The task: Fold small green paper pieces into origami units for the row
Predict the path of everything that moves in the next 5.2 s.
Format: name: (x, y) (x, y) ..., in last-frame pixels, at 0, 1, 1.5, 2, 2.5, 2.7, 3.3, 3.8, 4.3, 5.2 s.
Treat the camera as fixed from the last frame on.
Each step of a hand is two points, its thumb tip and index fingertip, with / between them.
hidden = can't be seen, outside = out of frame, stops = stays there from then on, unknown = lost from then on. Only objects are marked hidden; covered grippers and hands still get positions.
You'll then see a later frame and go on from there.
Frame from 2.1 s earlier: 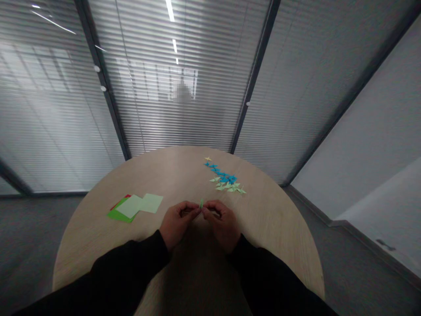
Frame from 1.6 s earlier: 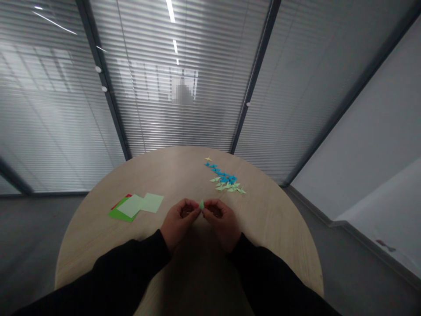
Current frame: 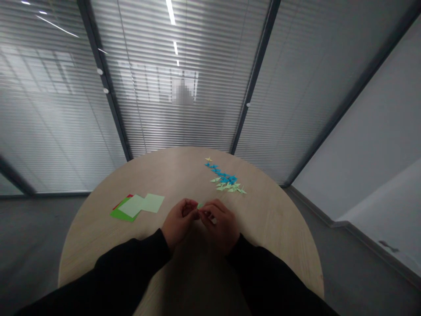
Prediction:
small light green origami unit: (200, 207) (202, 210) (204, 214) (204, 217) (205, 218) (204, 214) (201, 209) (200, 211) (198, 212) (201, 208)
left hand: (202, 210)/(197, 206) (202, 210)/(197, 209) (203, 215)/(201, 211) (203, 220)/(202, 214) (203, 219)/(207, 217) (202, 217)/(204, 218) (200, 211)/(200, 211) (198, 208)/(198, 209) (199, 208)/(198, 207) (202, 207)/(202, 208)
right hand: (201, 213)/(199, 214) (205, 205)/(203, 211) (206, 207)/(206, 216) (206, 211)/(209, 220) (205, 207)/(206, 216) (205, 207)/(207, 216) (206, 210)/(203, 207) (200, 216)/(200, 216) (197, 216)/(198, 221) (200, 211)/(199, 217)

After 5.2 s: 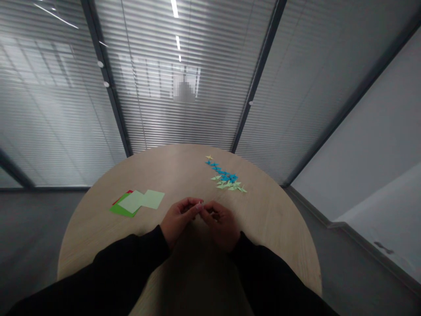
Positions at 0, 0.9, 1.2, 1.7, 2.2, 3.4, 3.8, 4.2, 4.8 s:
left hand: (202, 205)/(202, 206) (202, 208)/(202, 206) (202, 209)/(202, 202) (200, 206)/(200, 205) (200, 208)/(203, 203) (202, 215)/(197, 207) stops
right hand: (201, 209)/(199, 215) (204, 208)/(203, 211) (203, 208)/(202, 210) (206, 206)/(203, 205) (205, 206)/(202, 206) (203, 210)/(204, 210) (205, 211)/(204, 206) (207, 210)/(207, 211) (206, 213)/(205, 213)

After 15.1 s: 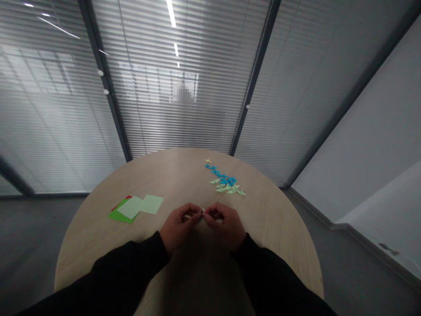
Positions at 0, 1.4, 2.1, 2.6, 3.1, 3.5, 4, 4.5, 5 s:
small light green origami unit: (201, 212) (213, 180) (212, 178) stops
light green paper sheet: (151, 205) (151, 205) (151, 205) (151, 205) (153, 204) (186, 205) (192, 209) (196, 209) (198, 210)
left hand: (204, 214)/(202, 215) (197, 209)/(197, 204) (200, 213)/(203, 209) (195, 218)/(203, 216) (188, 214)/(189, 206) (188, 215)/(196, 207) (191, 216)/(193, 208) (192, 213)/(194, 204) (195, 208)/(191, 196)
right hand: (205, 215)/(205, 217) (217, 180)/(215, 182) unknown

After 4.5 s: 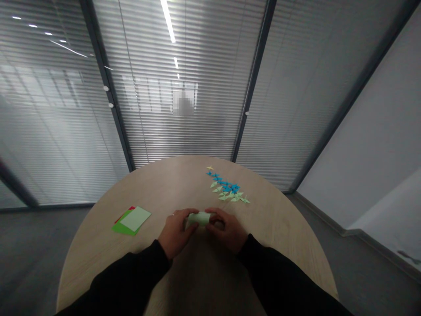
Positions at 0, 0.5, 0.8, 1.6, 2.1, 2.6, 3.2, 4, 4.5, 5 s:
light green paper sheet: (199, 219) (202, 220) (201, 220) (203, 219) (204, 221) (204, 224) (205, 224) (173, 205) (174, 200) (174, 200)
left hand: (195, 223)/(197, 213) (198, 218)/(194, 205) (197, 217)/(194, 208) (204, 224)/(203, 214) (203, 222)/(204, 214) (203, 222)/(205, 216) (203, 223)/(205, 217) (175, 206)/(173, 205) (204, 238)/(205, 216) (201, 238)/(201, 218)
right hand: (207, 225)/(205, 213) (214, 221)/(207, 216) (210, 229)/(205, 224) (208, 222)/(210, 216) (208, 220)/(209, 219) (208, 219)/(209, 221) (208, 220)/(210, 223) (211, 217)/(209, 218) (209, 224)/(206, 214) (204, 239)/(207, 216)

